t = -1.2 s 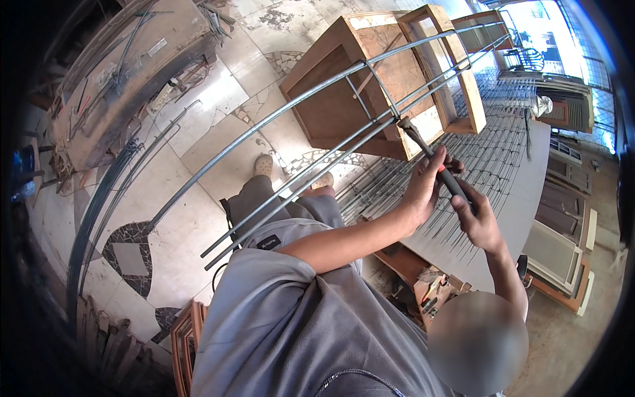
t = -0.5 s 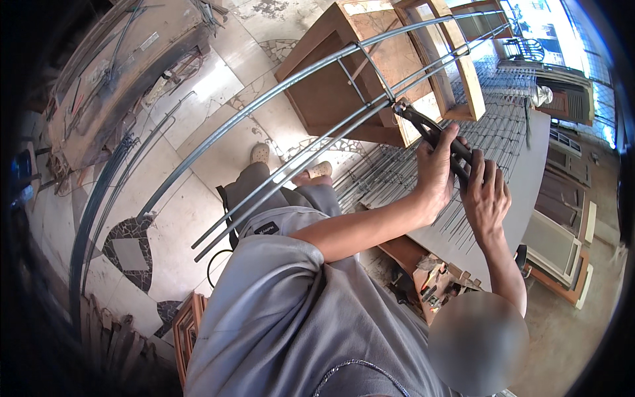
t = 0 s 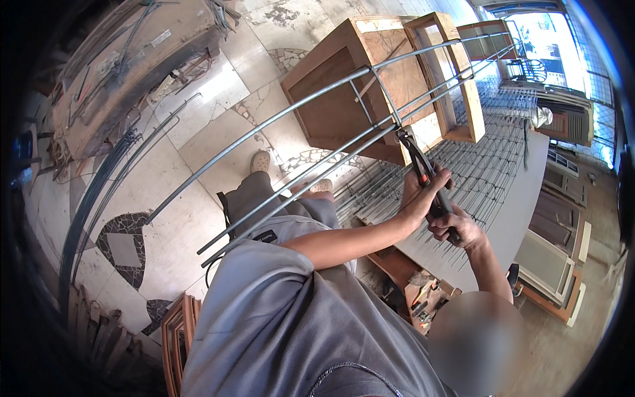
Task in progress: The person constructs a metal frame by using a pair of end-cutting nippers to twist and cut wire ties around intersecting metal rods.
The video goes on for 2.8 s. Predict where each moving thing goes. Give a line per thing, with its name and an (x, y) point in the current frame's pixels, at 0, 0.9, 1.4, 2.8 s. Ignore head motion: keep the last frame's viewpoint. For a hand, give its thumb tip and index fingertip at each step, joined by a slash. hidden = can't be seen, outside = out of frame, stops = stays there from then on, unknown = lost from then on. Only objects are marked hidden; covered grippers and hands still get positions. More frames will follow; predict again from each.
end-cutting nippers with black and orange handles: (425, 176) (416, 166) (419, 172) (432, 171)
left hand: (447, 172)/(441, 175) (441, 172)/(422, 169) (399, 198)/(385, 179) (408, 134)/(401, 146)
right hand: (438, 220)/(426, 210) (420, 208)/(444, 182) (434, 217)/(430, 184) (435, 213)/(427, 188)

